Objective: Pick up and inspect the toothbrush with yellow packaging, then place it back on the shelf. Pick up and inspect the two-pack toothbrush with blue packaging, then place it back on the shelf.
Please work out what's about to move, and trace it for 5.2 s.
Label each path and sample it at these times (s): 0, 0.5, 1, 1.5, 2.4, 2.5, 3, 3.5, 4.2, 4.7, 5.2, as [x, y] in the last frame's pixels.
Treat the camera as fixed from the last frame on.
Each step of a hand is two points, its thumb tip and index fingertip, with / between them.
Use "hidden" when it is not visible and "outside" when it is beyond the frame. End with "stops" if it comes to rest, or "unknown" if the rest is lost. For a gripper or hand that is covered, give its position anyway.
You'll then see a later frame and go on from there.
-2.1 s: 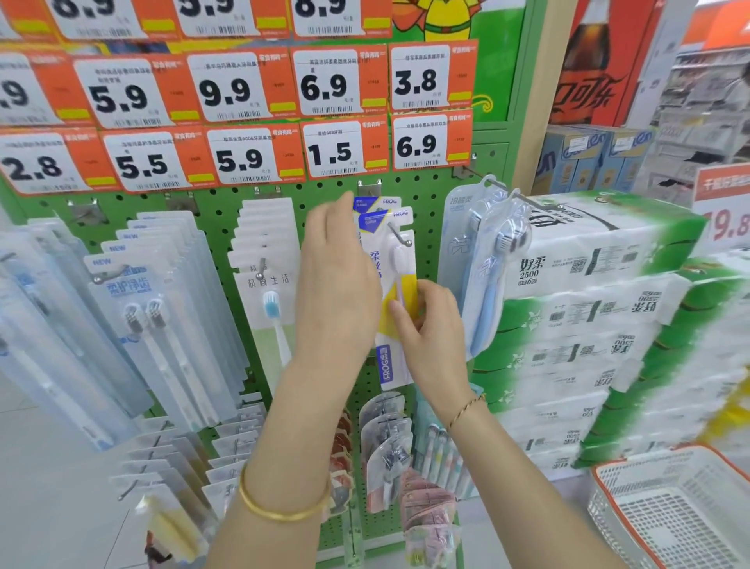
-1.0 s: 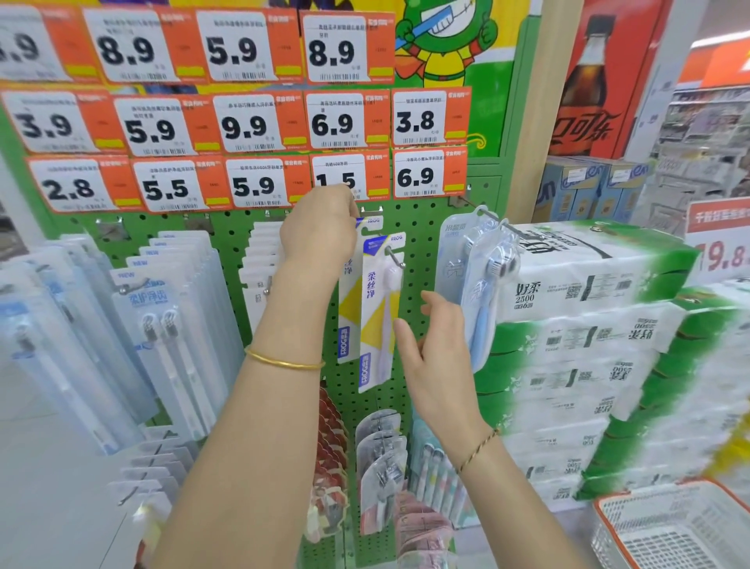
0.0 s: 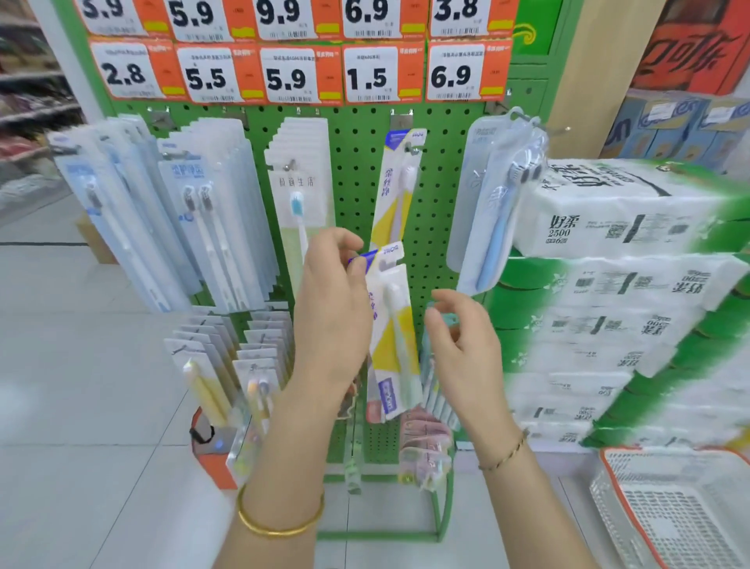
green toothbrush in yellow and white pack: [393, 332] [437, 375] [449, 365] [449, 355] [427, 335] [432, 332] [435, 273] [420, 259] [402, 226] [407, 229] [401, 220]
left hand: [356, 257]/[364, 245] [411, 327]/[407, 307] [441, 387]/[434, 329] [468, 409]/[450, 322] [427, 357]/[434, 313] [426, 346]/[444, 304] [404, 241]/[420, 233] [391, 230]/[402, 228] [383, 232]/[379, 205] [389, 235]/[389, 204] [453, 236]/[455, 206]
right hand: [430, 311]/[427, 296] [457, 344]/[451, 364] [475, 340]/[466, 350] [466, 332]/[452, 345] [433, 326]/[428, 301] [422, 322]/[427, 293] [411, 255]/[452, 227] [413, 241]/[437, 222] [398, 223]/[420, 206] [402, 235]/[425, 221] [496, 251]/[525, 235]

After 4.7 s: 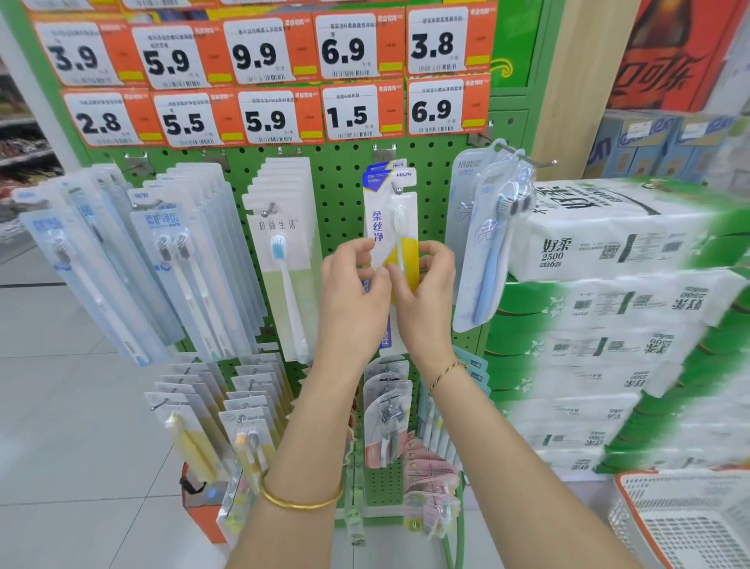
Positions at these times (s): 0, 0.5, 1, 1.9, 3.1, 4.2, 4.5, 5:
blue two-pack of toothbrushes: [492, 244] [492, 244] [492, 249] [550, 280] [566, 401] [546, 408] [547, 413] [537, 427]
left hand: [375, 267]/[374, 234] [443, 264]/[443, 233] [473, 239]/[465, 211] [513, 244]/[504, 207] [545, 411]/[541, 390] [556, 422]/[530, 392] [524, 374]/[538, 385] [490, 343]/[487, 352]
right hand: [389, 265]/[412, 249] [488, 277]/[518, 259] [471, 257]/[509, 238] [533, 282]/[570, 258] [580, 405]/[571, 397] [569, 411]/[568, 415] [574, 427]/[573, 434] [568, 454]/[564, 450]

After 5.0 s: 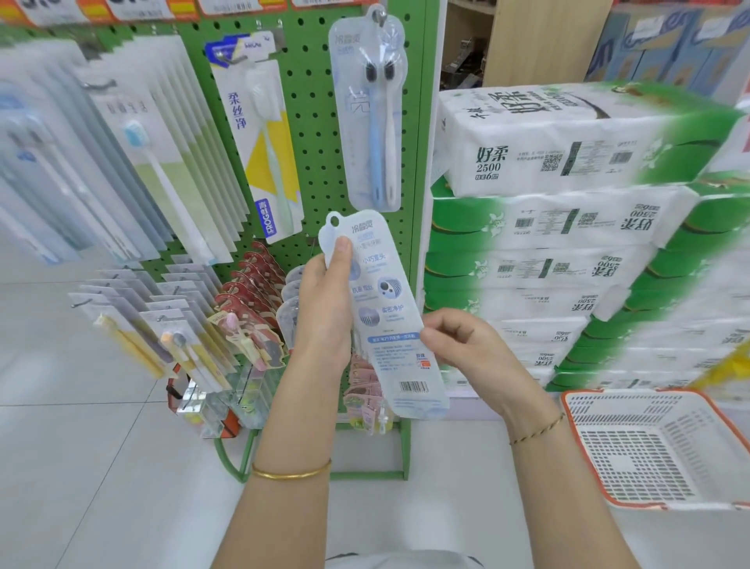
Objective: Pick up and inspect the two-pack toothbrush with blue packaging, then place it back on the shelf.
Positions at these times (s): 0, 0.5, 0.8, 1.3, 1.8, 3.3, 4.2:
blue two-pack of toothbrushes: [384, 313] [404, 300] [409, 286] [393, 166] [377, 157] [374, 144] [376, 165]
blue two-pack of toothbrushes: [370, 114] [370, 114] [370, 114] [370, 114] [370, 114] [370, 114] [337, 122]
left hand: [347, 235]/[361, 249] [355, 226]/[390, 233] [391, 253]/[394, 230] [374, 159]/[369, 128] [357, 141]/[352, 116] [328, 153]/[316, 125] [324, 127]/[352, 130]
right hand: [411, 337]/[414, 335] [387, 335]/[413, 314] [408, 309]/[430, 294] [414, 202]/[424, 180] [394, 181]/[401, 162] [361, 162]/[377, 143] [373, 177]/[373, 156]

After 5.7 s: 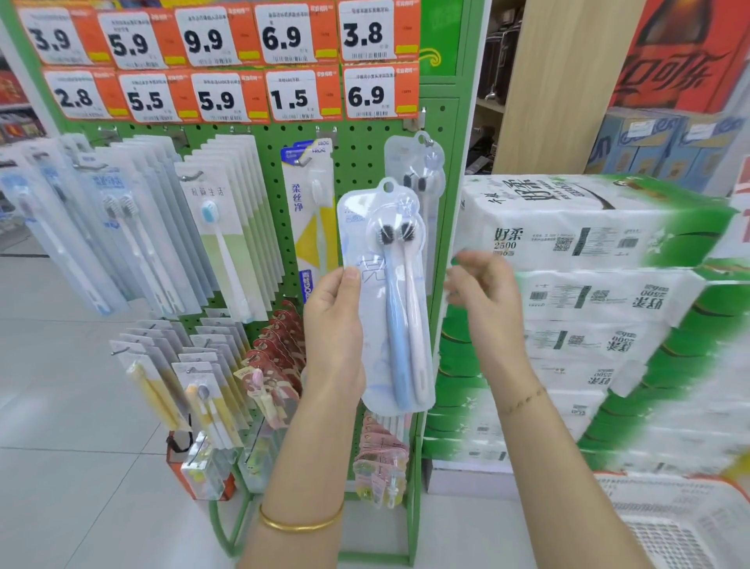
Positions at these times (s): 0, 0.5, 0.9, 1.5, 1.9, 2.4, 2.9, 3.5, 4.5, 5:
blue two-pack of toothbrushes: [389, 299] [426, 359] [435, 356] [465, 359] [469, 339] [446, 349] [441, 342] [430, 297] [409, 224] [408, 225]
left hand: [351, 267]/[361, 266] [427, 332]/[409, 317] [462, 382]/[410, 306] [452, 383]/[467, 351] [426, 352]/[430, 339] [360, 338]/[397, 347] [446, 395]/[430, 331] [424, 319]/[430, 299] [380, 249]/[376, 232] [385, 257]/[380, 240]
right hand: [450, 266]/[456, 252] [451, 361]/[440, 355] [463, 362]/[458, 356] [500, 353]/[488, 354] [445, 336]/[554, 323] [514, 328]/[507, 325] [519, 331]/[494, 337] [446, 284]/[444, 270] [423, 205]/[428, 200] [423, 205]/[424, 206]

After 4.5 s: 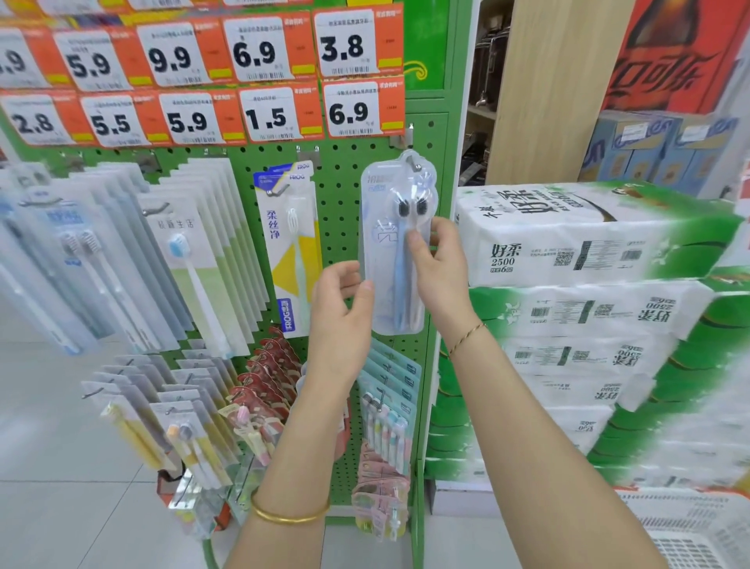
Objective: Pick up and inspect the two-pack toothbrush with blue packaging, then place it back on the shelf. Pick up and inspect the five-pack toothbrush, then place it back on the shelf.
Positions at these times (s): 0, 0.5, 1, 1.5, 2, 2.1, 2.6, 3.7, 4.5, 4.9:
teal five-pack of toothbrushes: [388, 428] [388, 428] [388, 428] [388, 428] [372, 449] [373, 464] [384, 491] [435, 446] [518, 459] [487, 425]
left hand: [365, 278]/[360, 259] [371, 286]/[365, 266] [373, 327]/[368, 305] [361, 430]/[361, 407] [341, 441]/[343, 423] [340, 443]/[342, 425] [363, 440]/[357, 434] [442, 400]/[387, 378] [488, 535]/[510, 457] [448, 440]/[454, 418]
right hand: [411, 227]/[416, 221] [411, 226]/[412, 227] [426, 273]/[444, 259] [393, 435]/[410, 422] [393, 435]/[392, 437] [396, 439]/[393, 440] [418, 431]/[408, 440] [462, 425]/[451, 429] [541, 441]/[527, 436] [528, 438]/[504, 457]

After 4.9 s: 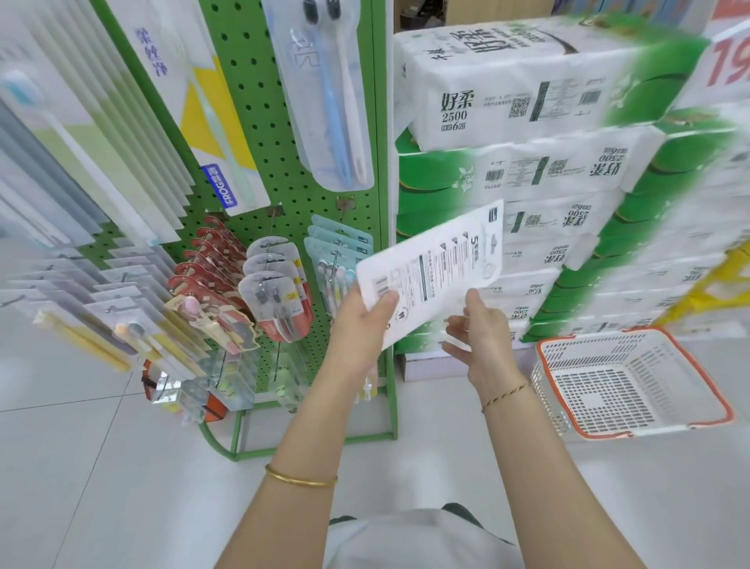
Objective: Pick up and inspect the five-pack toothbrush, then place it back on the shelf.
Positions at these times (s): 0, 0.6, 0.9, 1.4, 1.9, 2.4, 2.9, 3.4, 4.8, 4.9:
teal five-pack of toothbrushes: [431, 273] [427, 275] [379, 312] [371, 310] [382, 343] [349, 342] [338, 341] [341, 329] [339, 298] [339, 296]
left hand: [394, 293]/[400, 272] [382, 292]/[324, 261] [375, 257]/[336, 244] [339, 240]/[325, 244] [355, 252]/[355, 260] [318, 303]/[331, 303] [312, 317]/[314, 311] [314, 320]/[313, 304] [321, 315]/[309, 306] [320, 316]/[312, 307]
right hand: [473, 286]/[452, 307] [447, 281]/[436, 275] [410, 312]/[397, 307] [424, 291]/[389, 321] [370, 317]/[358, 337] [367, 328]/[376, 323] [358, 338]/[366, 334] [360, 334]/[368, 329] [361, 304]/[371, 303] [361, 305]/[377, 303]

